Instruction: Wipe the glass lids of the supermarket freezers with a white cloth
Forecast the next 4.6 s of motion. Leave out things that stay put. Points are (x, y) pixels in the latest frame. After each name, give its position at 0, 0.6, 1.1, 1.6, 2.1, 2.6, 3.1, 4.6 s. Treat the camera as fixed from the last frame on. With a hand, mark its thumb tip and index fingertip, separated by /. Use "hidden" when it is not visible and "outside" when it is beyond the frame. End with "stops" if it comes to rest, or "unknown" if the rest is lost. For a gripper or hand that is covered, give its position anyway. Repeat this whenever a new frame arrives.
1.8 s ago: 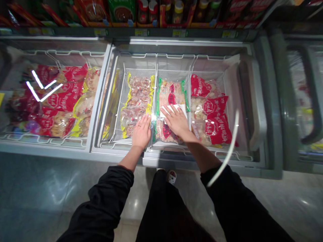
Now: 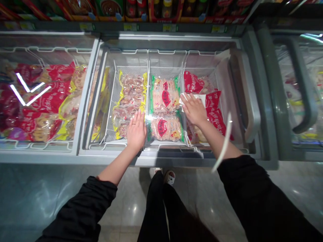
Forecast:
white cloth: (194, 102) (200, 105) (205, 109) (202, 112) (210, 123) (215, 124) (218, 126) (234, 121)
left hand: (143, 125)/(144, 112) (176, 118)/(177, 105) (175, 120)/(176, 106) (175, 120)/(176, 106) (186, 128)/(196, 120) (184, 125)/(189, 115) (187, 123)/(190, 112) (195, 122)/(189, 110)
right hand: (183, 106)/(180, 95) (190, 110)/(186, 99) (194, 115)/(189, 104) (192, 118)/(187, 107) (196, 127)/(192, 116) (203, 127)/(201, 115) (206, 131)/(203, 120) (224, 124)/(220, 112)

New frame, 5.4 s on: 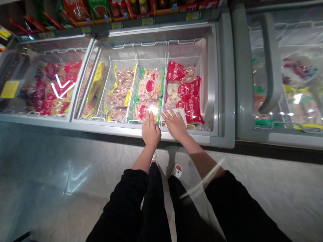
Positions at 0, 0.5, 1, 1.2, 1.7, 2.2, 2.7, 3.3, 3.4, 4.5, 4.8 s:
white cloth: (177, 116) (182, 121) (205, 130) (199, 134) (224, 144) (237, 125) (251, 124) (255, 120) (256, 121) (258, 120) (259, 124)
left hand: (154, 126)/(152, 110) (156, 125)/(156, 112) (156, 124)/(155, 111) (168, 127)/(167, 115) (213, 129)/(225, 116) (214, 133)/(225, 121) (214, 134)/(225, 120) (247, 125)/(251, 114) (246, 125)/(251, 114) (245, 124)/(251, 108) (245, 124)/(250, 109)
right hand: (169, 121)/(161, 113) (171, 127)/(165, 118) (195, 139)/(189, 128) (190, 143)/(182, 134) (214, 152)/(207, 142) (233, 127)/(231, 116) (248, 129)/(245, 117) (252, 126)/(244, 120) (256, 126)/(247, 120) (262, 130)/(249, 118) (266, 137)/(253, 124)

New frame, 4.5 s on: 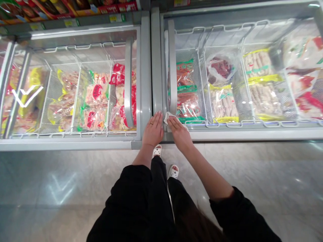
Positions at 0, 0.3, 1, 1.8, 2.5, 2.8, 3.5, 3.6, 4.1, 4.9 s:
white cloth: (173, 122) (173, 125) (178, 119) (184, 123) (175, 121) (177, 127) (176, 127) (175, 127) (176, 128) (202, 127)
right hand: (175, 130)/(167, 120) (177, 136)/(169, 126) (183, 129)/(175, 116) (189, 134)/(179, 123) (173, 129)/(165, 119) (173, 136)/(164, 124) (172, 137)/(165, 124) (170, 138)/(162, 127) (170, 139)/(166, 129) (190, 132)/(190, 121)

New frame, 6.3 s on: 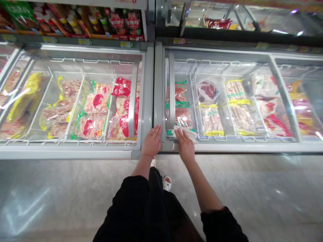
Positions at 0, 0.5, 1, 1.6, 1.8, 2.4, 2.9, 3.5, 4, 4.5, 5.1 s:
white cloth: (185, 133) (187, 126) (188, 122) (189, 123) (198, 122) (196, 115) (192, 116) (190, 114) (190, 113) (193, 112) (193, 110)
left hand: (158, 139)/(162, 126) (157, 135)/(163, 124) (161, 111)/(163, 102) stops
right hand: (181, 140)/(175, 130) (183, 135)/(175, 124) (184, 129)/(178, 118) (183, 130)/(180, 122) (189, 126)/(187, 119) (187, 118)/(187, 111) (184, 121)/(182, 114) (182, 120)/(180, 113) (176, 111)/(178, 100) (179, 112)/(179, 103) (180, 107)/(181, 98)

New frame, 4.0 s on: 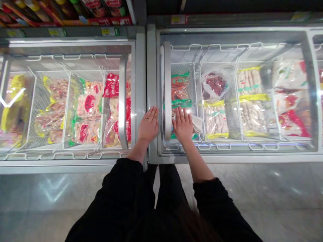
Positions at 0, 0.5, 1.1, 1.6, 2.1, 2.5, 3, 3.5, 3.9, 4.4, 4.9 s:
white cloth: (190, 122) (194, 121) (194, 118) (195, 113) (195, 108) (192, 102) (193, 97) (192, 94) (197, 95) (198, 95) (185, 93)
left hand: (156, 121)/(159, 108) (156, 121)/(159, 108) (156, 121)/(160, 108) (156, 121)/(159, 108) (156, 122)/(159, 108) (156, 122)/(159, 108) (156, 110)/(158, 96) (155, 97)/(158, 84) stops
right hand: (174, 119)/(176, 106) (177, 121)/(178, 109) (178, 115)/(180, 102) (177, 113)/(177, 101) (176, 113)/(175, 101) (174, 106)/(172, 96) (173, 101)/(173, 89) (174, 96)/(174, 85) (177, 97)/(178, 86) (179, 95)/(180, 85) (184, 94)/(186, 81)

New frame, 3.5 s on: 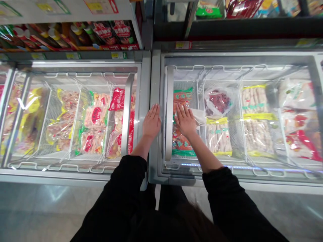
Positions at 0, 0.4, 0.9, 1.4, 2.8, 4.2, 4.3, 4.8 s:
white cloth: (193, 116) (198, 118) (200, 118) (186, 116) (189, 98) (186, 98) (186, 102) (188, 94)
right hand: (176, 117)/(176, 106) (179, 119)/(180, 107) (181, 117)/(181, 106) (185, 117)/(187, 104) (183, 102)/(184, 93) (176, 104)/(175, 95) (178, 110)/(175, 101) (179, 101)/(178, 91)

